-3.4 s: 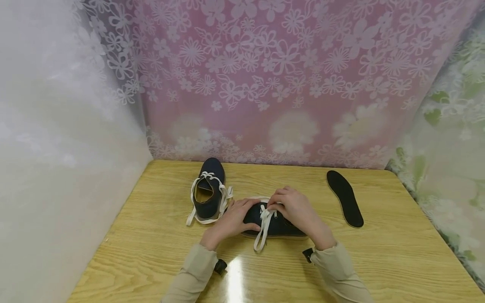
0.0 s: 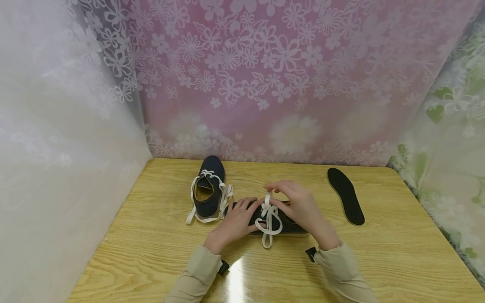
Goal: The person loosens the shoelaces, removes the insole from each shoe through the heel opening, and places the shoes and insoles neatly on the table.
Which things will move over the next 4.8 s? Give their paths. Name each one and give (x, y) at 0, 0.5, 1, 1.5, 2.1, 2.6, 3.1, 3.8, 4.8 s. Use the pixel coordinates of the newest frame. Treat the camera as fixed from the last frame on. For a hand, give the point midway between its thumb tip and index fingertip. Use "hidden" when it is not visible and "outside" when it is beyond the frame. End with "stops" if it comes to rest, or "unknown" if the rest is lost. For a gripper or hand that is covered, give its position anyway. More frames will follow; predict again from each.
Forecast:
right hand: (272, 195) (272, 203) (278, 189) (287, 185) (278, 202) (285, 190) (289, 176) (282, 197) (282, 200)

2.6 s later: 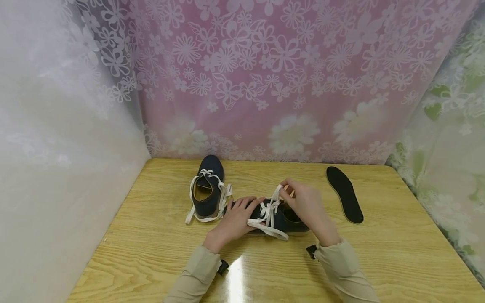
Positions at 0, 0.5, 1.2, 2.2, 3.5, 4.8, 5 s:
right hand: (284, 189) (288, 175) (281, 196) (281, 198) (288, 191) (291, 198) (282, 206)

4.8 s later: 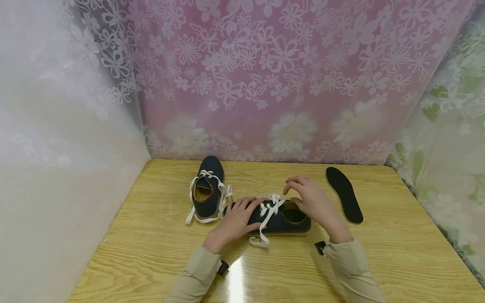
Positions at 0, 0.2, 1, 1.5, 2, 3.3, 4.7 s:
white shoelace: (271, 210) (270, 211) (273, 207) (271, 209) (272, 208) (269, 206) (277, 201)
right hand: (292, 196) (283, 204) (302, 183) (282, 202) (284, 196) (280, 202) (297, 173)

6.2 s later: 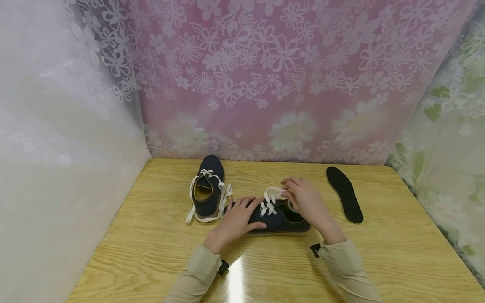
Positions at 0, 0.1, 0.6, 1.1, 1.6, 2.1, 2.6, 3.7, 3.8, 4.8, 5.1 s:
white shoelace: (272, 201) (273, 202) (280, 200) (279, 203) (272, 214) (274, 224) stops
right hand: (286, 192) (289, 187) (300, 179) (290, 187) (279, 204) (293, 209) (297, 206) (296, 206) (294, 206) (312, 196) (296, 205)

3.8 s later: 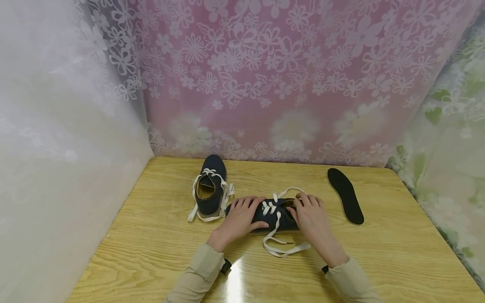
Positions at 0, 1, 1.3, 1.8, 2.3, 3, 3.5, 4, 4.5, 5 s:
black insole: (292, 213) (302, 210) (299, 210) (302, 208) (305, 208) (312, 206) (311, 207) (312, 209) (315, 209) (327, 208)
right hand: (296, 205) (314, 196) (298, 205) (303, 200) (306, 202) (300, 202) (303, 205) (303, 215) (312, 212) (327, 211)

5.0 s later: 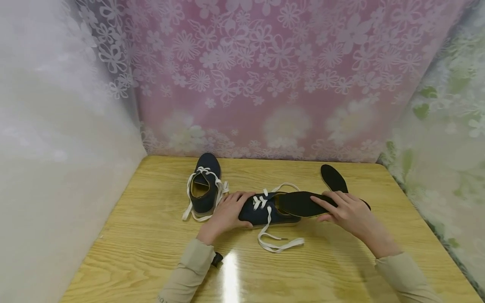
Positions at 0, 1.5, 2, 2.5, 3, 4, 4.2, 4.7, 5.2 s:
navy canvas sneaker: (262, 210) hidden (262, 209) (262, 209) (262, 209) (264, 213) (266, 215) (264, 221) (261, 221)
white shoelace: (269, 217) (269, 217) (269, 217) (269, 217) (269, 217) (269, 217) (269, 217) (269, 217) (260, 211)
black insole: (320, 204) (316, 202) (315, 200) (311, 191) stops
right hand: (320, 207) (314, 196) (318, 206) (313, 195) (302, 188) (291, 199) (296, 208) (288, 233) (288, 217)

